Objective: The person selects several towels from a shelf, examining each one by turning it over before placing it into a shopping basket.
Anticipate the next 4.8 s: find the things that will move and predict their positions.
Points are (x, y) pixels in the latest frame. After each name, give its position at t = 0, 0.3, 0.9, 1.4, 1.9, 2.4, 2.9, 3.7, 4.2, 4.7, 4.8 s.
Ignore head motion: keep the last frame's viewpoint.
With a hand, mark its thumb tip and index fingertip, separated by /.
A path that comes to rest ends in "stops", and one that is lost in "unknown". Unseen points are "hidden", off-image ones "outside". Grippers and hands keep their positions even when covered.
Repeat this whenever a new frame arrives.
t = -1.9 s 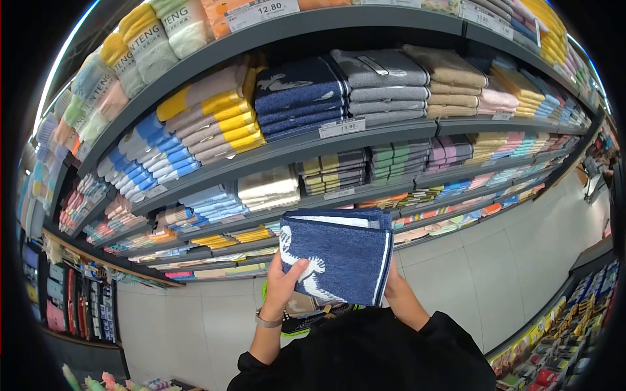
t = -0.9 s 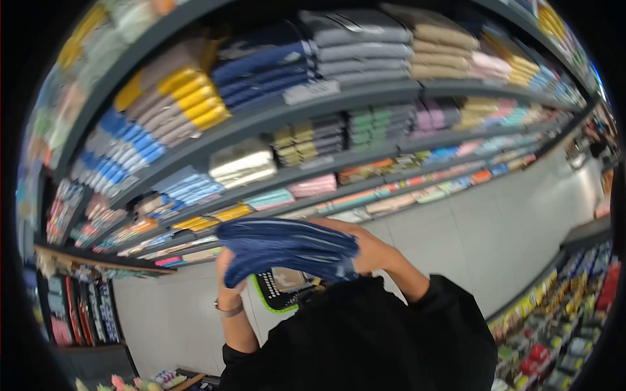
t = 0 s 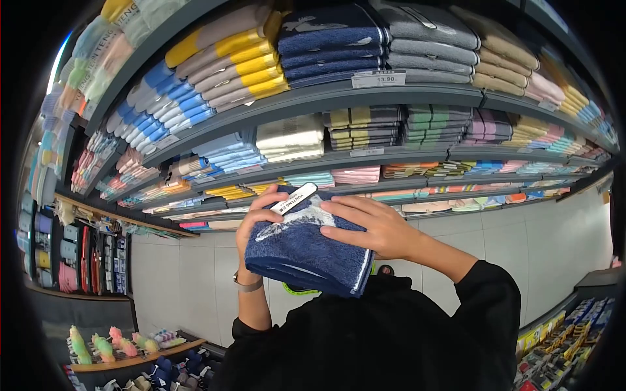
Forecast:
navy towel with white bird pattern: (308, 244) (329, 216) (345, 234) (347, 235) (379, 235) (386, 223) (271, 258) (276, 289) (287, 290) stops
left hand: (291, 230)/(282, 217) (281, 224)/(280, 204) (295, 228)/(301, 208) (313, 228)/(309, 206) (318, 237)/(335, 226) (352, 278)/(358, 265) (245, 269)/(229, 235) (269, 301)/(259, 294) (274, 303)/(261, 296) (290, 313)/(279, 304) (291, 308)/(281, 299)
right hand: (351, 242)/(328, 231) (359, 241)/(350, 212) (397, 226)/(369, 216) (389, 225)/(369, 222) (420, 226)/(398, 214) (424, 219)/(401, 210) (304, 258)/(292, 254) (291, 306)/(297, 284) (309, 309)/(311, 284) (318, 313)/(310, 292) (316, 312)/(312, 289)

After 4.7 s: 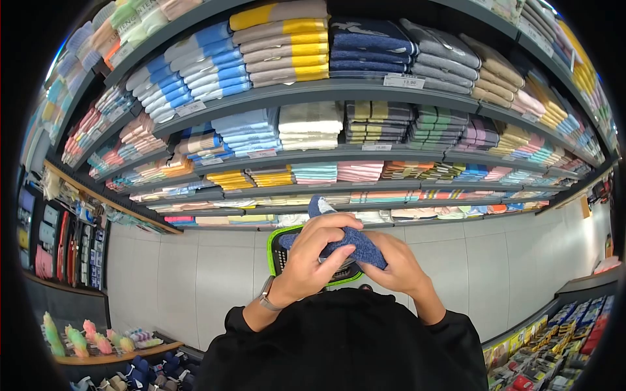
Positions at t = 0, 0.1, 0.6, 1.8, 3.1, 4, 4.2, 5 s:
navy towel with white bird pattern: (344, 242) (345, 239) (341, 245) (334, 244) (325, 243) (329, 250) (329, 245) (315, 246)
left hand: (352, 252)/(344, 240) (353, 247)/(346, 235) (325, 237)/(325, 206) (298, 220)/(292, 207) (261, 189)/(278, 199) (274, 199)/(287, 203) (273, 204)/(282, 201) (259, 216)/(266, 209)
right hand: (367, 262)/(363, 237) (364, 262)/(362, 236) (371, 262)/(365, 240) (361, 243)/(362, 217) (374, 258)/(367, 217) (382, 244)/(360, 237) (385, 247)/(368, 221) (403, 234)/(389, 233)

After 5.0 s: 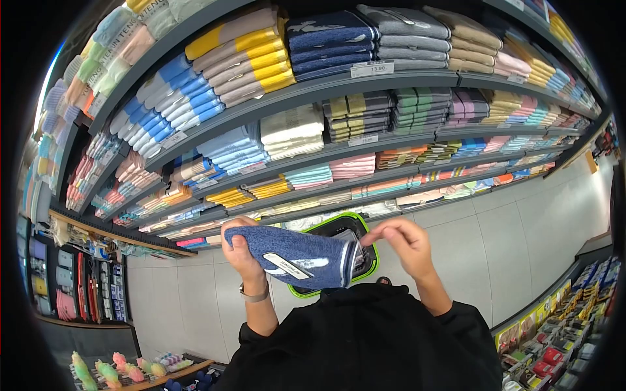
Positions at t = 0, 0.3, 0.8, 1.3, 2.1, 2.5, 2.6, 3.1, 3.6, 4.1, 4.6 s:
navy towel with white bird pattern: (298, 257) (327, 238) (356, 242) (343, 241) (353, 274) (325, 277) (319, 274) (312, 256) (310, 255) (308, 263) (308, 263)
left hand: (237, 237)/(248, 228) (313, 292)/(290, 264) (296, 287)/(296, 262) (314, 245)/(310, 228) (336, 275)/(334, 272) (312, 283)/(312, 277) (307, 279)/(306, 275) (303, 259)/(300, 258) (300, 265)/(295, 260) (284, 284)/(281, 280) (272, 264)/(270, 261)
right hand: (387, 232)/(373, 233) (377, 241)/(337, 271) (399, 239)/(376, 231) (373, 238)/(361, 234) (367, 261)/(364, 264) (338, 268)/(337, 269) (331, 266)/(331, 267) (321, 254)/(322, 254) (320, 259)/(326, 250) (360, 284)/(359, 289) (375, 265)/(375, 267)

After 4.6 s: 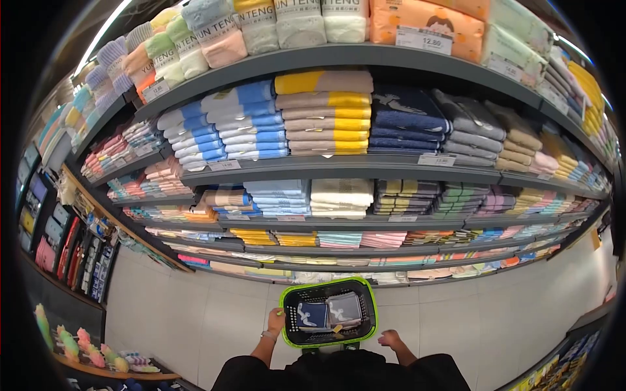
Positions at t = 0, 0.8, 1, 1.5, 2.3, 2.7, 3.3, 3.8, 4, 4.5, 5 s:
yellow and gray towel: (324, 82) (324, 82) (324, 82) (330, 81) (328, 161) (320, 235) (295, 271) (281, 270) stops
left hand: (283, 313)/(282, 309) (240, 231)/(242, 223) (259, 173)/(261, 160) (320, 92)/(313, 84) (306, 201)/(325, 184) (268, 238)/(273, 219) (255, 274)/(274, 268) (252, 272)/(256, 255) (252, 270)/(252, 253) (227, 269)/(232, 260) (227, 266)/(234, 263)
right hand: (381, 332)/(380, 334) (332, 325)/(330, 329) (342, 319)/(340, 320) (366, 288)/(361, 287) (392, 168)/(356, 152) (363, 247)/(343, 231) (324, 288)/(310, 271) (311, 286)/(307, 270) (299, 288)/(303, 268) (314, 282)/(302, 268) (315, 286)/(305, 269)

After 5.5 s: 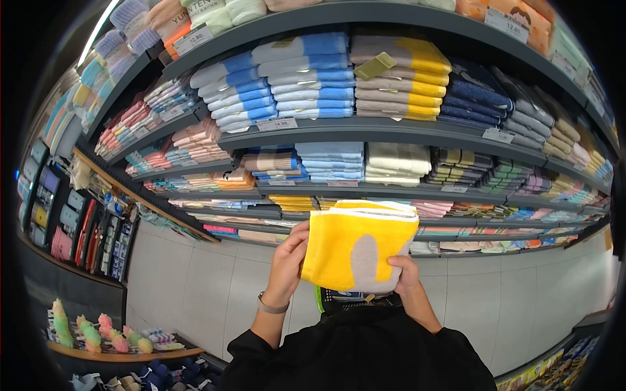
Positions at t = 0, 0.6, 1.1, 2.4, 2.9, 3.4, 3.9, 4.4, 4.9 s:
yellow and gray towel: (359, 246) (359, 245) (360, 250) (353, 244) (349, 245) (352, 245) (366, 245) (413, 251) (404, 269)
left hand: (310, 239)/(318, 236) (316, 249)/(323, 238) (323, 251)/(327, 237) (315, 269)/(320, 251) (310, 267)/(310, 238) (319, 272)/(315, 239) (333, 231)/(333, 216) (382, 268)/(378, 253) (380, 286)/(375, 270)

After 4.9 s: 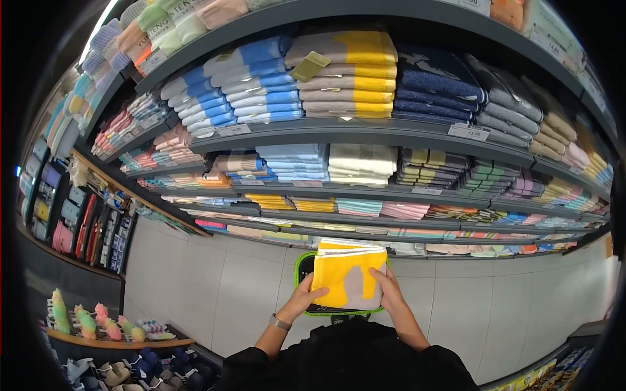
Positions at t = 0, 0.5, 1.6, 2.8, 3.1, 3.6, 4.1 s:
yellow and gray towel: (348, 276) (332, 294) (360, 275) stops
light blue and white towel with yellow stripe: (245, 53) (245, 53) (245, 53) (245, 53) (251, 54) (234, 71) (273, 215)
left hand: (327, 289)/(326, 273) (321, 303)/(323, 292) (352, 283)/(351, 281) (238, 79)/(240, 61) (241, 67)/(246, 43) (208, 91)/(210, 70) (251, 261)/(256, 245)
right hand: (373, 271)/(372, 261) (366, 300)/(373, 296) (418, 351)/(417, 352) (403, 308)/(401, 308) (394, 302)/(392, 303) (335, 246)/(327, 242) (286, 208)/(262, 205)

